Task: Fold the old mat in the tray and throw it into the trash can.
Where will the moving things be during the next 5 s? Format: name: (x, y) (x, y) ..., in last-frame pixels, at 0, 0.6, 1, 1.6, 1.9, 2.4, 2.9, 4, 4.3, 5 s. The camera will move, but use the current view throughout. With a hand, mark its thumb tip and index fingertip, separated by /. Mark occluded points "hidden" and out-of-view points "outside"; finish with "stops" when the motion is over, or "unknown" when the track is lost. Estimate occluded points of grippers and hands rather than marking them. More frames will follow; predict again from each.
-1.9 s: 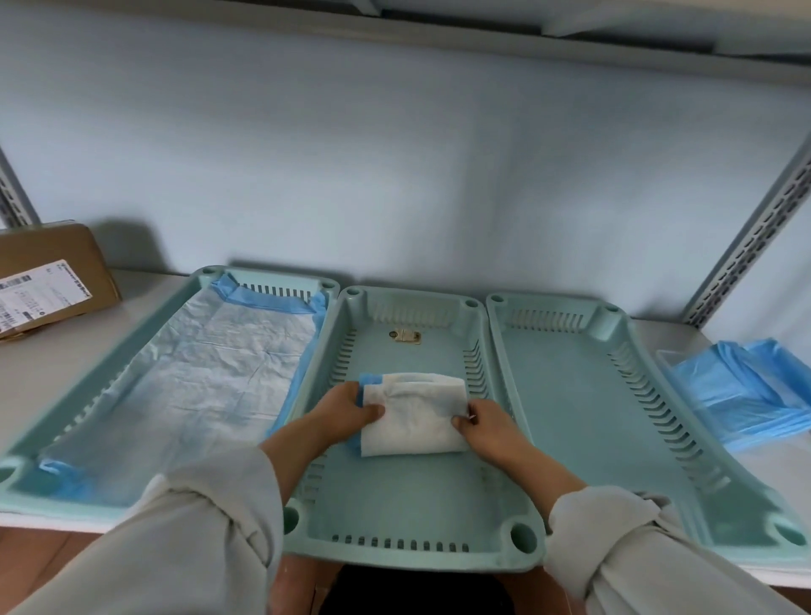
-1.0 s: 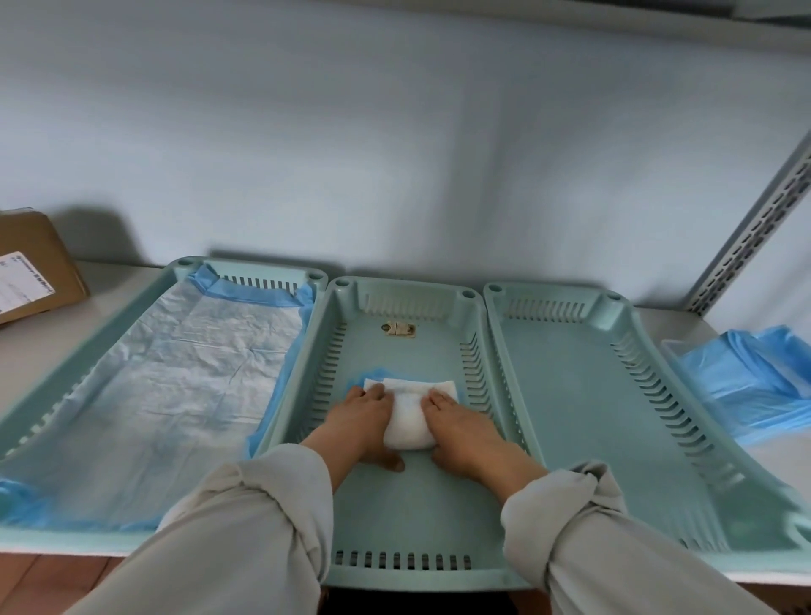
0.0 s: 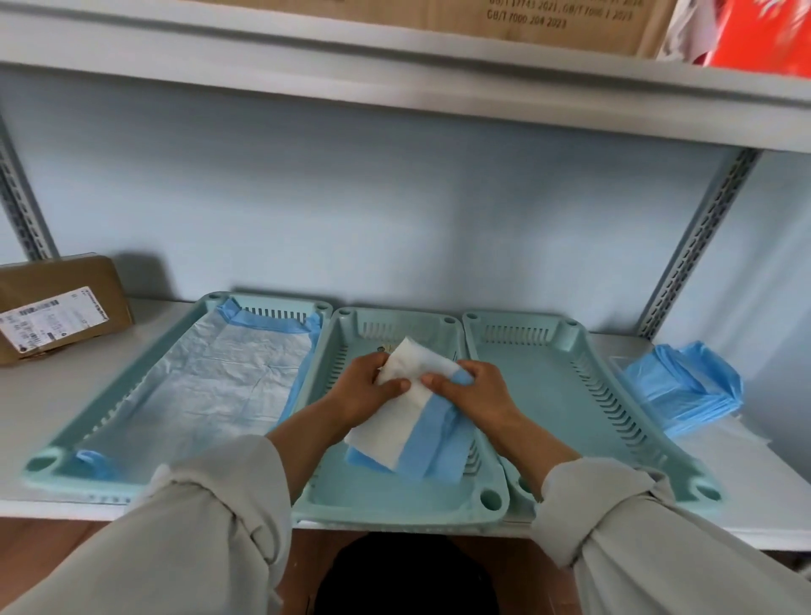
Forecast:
white and blue absorbent mat: (413, 413) (433, 491) outside outside outside outside outside hidden hidden hidden
white and blue absorbent mat: (213, 387) (213, 387) (213, 387) (213, 387) (213, 387) (213, 387) (213, 387) (213, 387) (218, 407) (223, 412)
left hand: (410, 379)/(405, 373) (383, 500)/(370, 519) (371, 595)/(361, 606) (353, 600)/(363, 580) (353, 605)/(360, 584) (347, 583)/(363, 577) (271, 418)/(292, 410) (203, 431)/(213, 424) (182, 414)/(173, 385) (206, 405)/(179, 402)
right hand: (419, 377)/(435, 382) (430, 465)/(426, 440) (439, 595)/(431, 582) (416, 607)/(425, 602) (394, 610)/outside (376, 586)/(393, 605) (315, 472)/(331, 456) (258, 414)/(256, 409) (268, 409)/(259, 399) (269, 409)/(261, 399)

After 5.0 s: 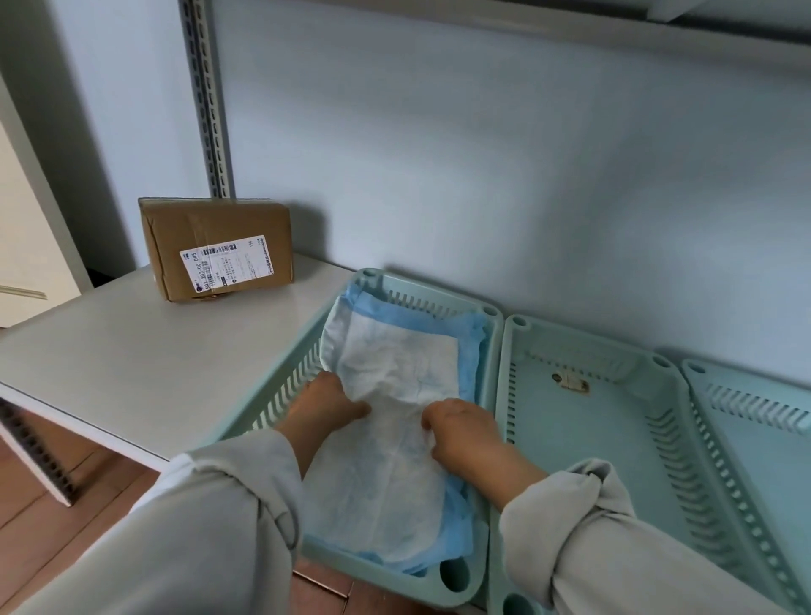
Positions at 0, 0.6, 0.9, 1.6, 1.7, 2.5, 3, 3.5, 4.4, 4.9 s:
white and blue absorbent mat: (393, 425) (385, 431) (383, 432) (377, 433) (387, 421) (450, 430) (499, 438) (545, 433) (723, 481) outside
left hand: (369, 406)/(337, 389) (371, 356)/(352, 360) (388, 381)/(369, 370) (345, 336)/(327, 349) (329, 321)/(315, 338) (383, 249)/(384, 287) (453, 252)/(447, 283) (451, 243)/(444, 282) (552, 326)/(547, 342) (609, 285)/(612, 295)
right hand: (439, 432)/(427, 414) (436, 417)/(432, 399) (433, 424)/(435, 405) (450, 368)/(458, 380) (483, 354)/(492, 355) (539, 448)/(547, 441) (570, 443)/(574, 452) (632, 413)/(628, 415) outside outside

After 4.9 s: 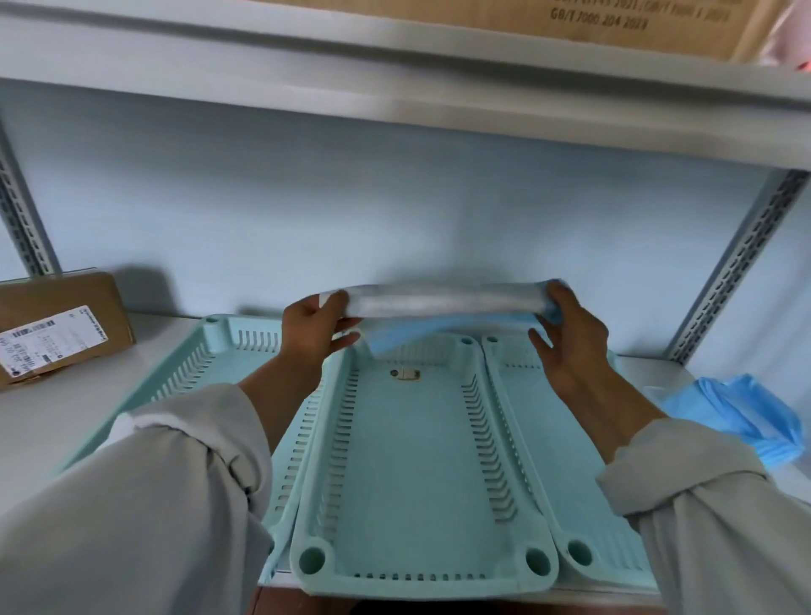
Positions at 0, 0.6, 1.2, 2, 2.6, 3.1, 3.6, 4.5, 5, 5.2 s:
white and blue absorbent mat: (444, 308) (436, 455) (426, 464) (386, 470) (403, 484) (416, 488) (418, 494) (415, 498) (421, 470) (418, 454)
left hand: (346, 298)/(347, 305) (325, 460)/(327, 432) (435, 541)/(460, 506) (359, 474)/(348, 441) (352, 491)/(369, 446) (390, 530)/(403, 491) (422, 569)/(426, 485) (395, 482)/(361, 446) (408, 469)/(387, 458) (401, 450)/(386, 440)
right hand: (542, 286)/(544, 292) (515, 454)/(527, 449) (489, 480)/(499, 467) (426, 458)/(416, 443) (447, 527)/(424, 449) (479, 529)/(466, 506) (475, 513)/(461, 487) (462, 504)/(463, 479) (453, 476)/(462, 480) (457, 459)/(459, 460)

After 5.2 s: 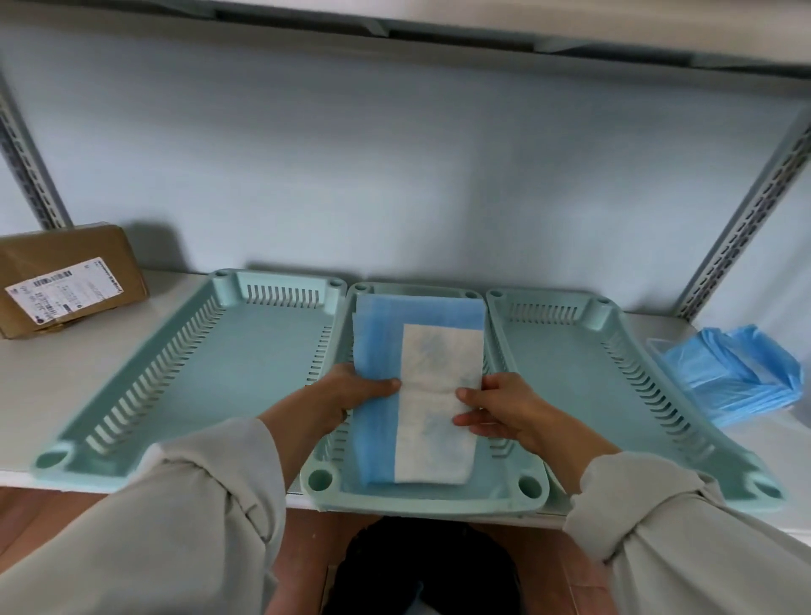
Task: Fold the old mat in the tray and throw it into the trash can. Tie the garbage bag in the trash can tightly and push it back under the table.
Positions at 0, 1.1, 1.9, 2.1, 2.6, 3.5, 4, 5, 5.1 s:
white and blue absorbent mat: (418, 389) (426, 426) (412, 430) (433, 395) (448, 468) outside outside outside outside
black garbage bag with red drawstring: (422, 569) (422, 569) (422, 569) (422, 569) (422, 569) (422, 569) outside outside outside
left hand: (402, 384)/(389, 377) (382, 401)/(395, 349) (397, 414)/(391, 398) (387, 335)/(369, 359) (420, 472)/(422, 451) (375, 595)/(373, 590) (388, 592)/(397, 577) (342, 584)/(338, 574) (335, 591)/(332, 583)
right hand: (456, 395)/(458, 396) (447, 425)/(466, 395) (433, 445)/(424, 430) (458, 385)/(453, 384) (466, 472)/(461, 437) outside/(455, 614) outside/(413, 590) outside (490, 605)/outside

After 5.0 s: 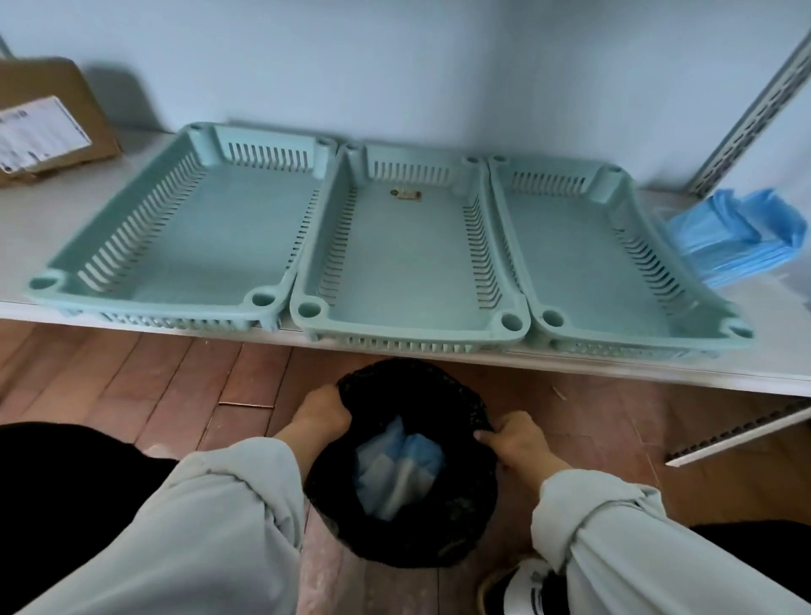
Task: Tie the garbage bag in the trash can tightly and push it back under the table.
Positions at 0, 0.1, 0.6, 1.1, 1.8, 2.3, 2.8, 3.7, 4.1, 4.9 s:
black garbage bag with red drawstring: (403, 463) (401, 467) (415, 463) (412, 462) (410, 472) (417, 503) (416, 494) (415, 516) (402, 516) (396, 517)
left hand: (337, 409)/(333, 404) (330, 413)/(328, 410) (393, 409)/(399, 385) (363, 361)/(357, 382) (363, 407)/(370, 400) (368, 407)/(372, 393) (376, 411)/(376, 408) (405, 428)/(412, 408) (358, 440)/(372, 430) (331, 476)/(314, 438)
right hand: (474, 436)/(494, 448) (467, 426)/(494, 449) (497, 413)/(494, 403) (445, 372)/(451, 365) (428, 375)/(434, 391) (434, 398)/(440, 404) (442, 400)/(445, 406) (465, 433)/(466, 426) (472, 442)/(454, 412) (470, 489)/(484, 471)

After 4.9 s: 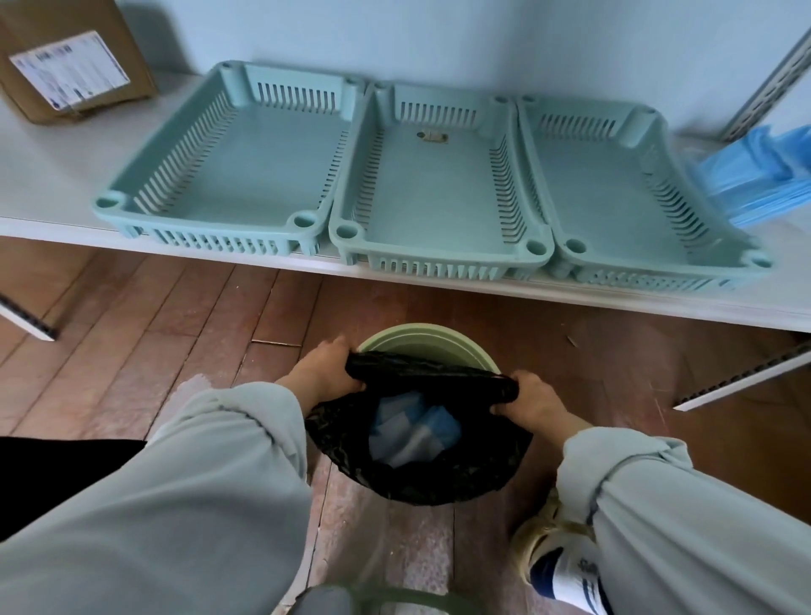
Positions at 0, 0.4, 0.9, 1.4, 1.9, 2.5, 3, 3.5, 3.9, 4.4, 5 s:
black garbage bag with red drawstring: (421, 431) (434, 460) (435, 414) (441, 435) (441, 401) (431, 411) (432, 405) (430, 405) (427, 405) (432, 408) (436, 408)
left hand: (365, 388)/(349, 357) (340, 455)/(334, 460) (414, 318)/(407, 330) (368, 437)/(360, 428) (429, 328)/(432, 322) (470, 340)/(474, 310) (450, 319)/(461, 325) (428, 307)/(428, 281) (433, 308)/(443, 251) (449, 338)/(455, 328) (461, 328)/(450, 306)
right hand: (490, 406)/(503, 393) (486, 473)/(504, 464) (486, 366)/(489, 372) (485, 377)/(476, 350) (490, 356)/(487, 354) (470, 322)/(472, 299) (492, 303)/(470, 258) (431, 323)/(423, 325) (421, 351)/(413, 330) (443, 298)/(438, 302) (454, 269)/(448, 285)

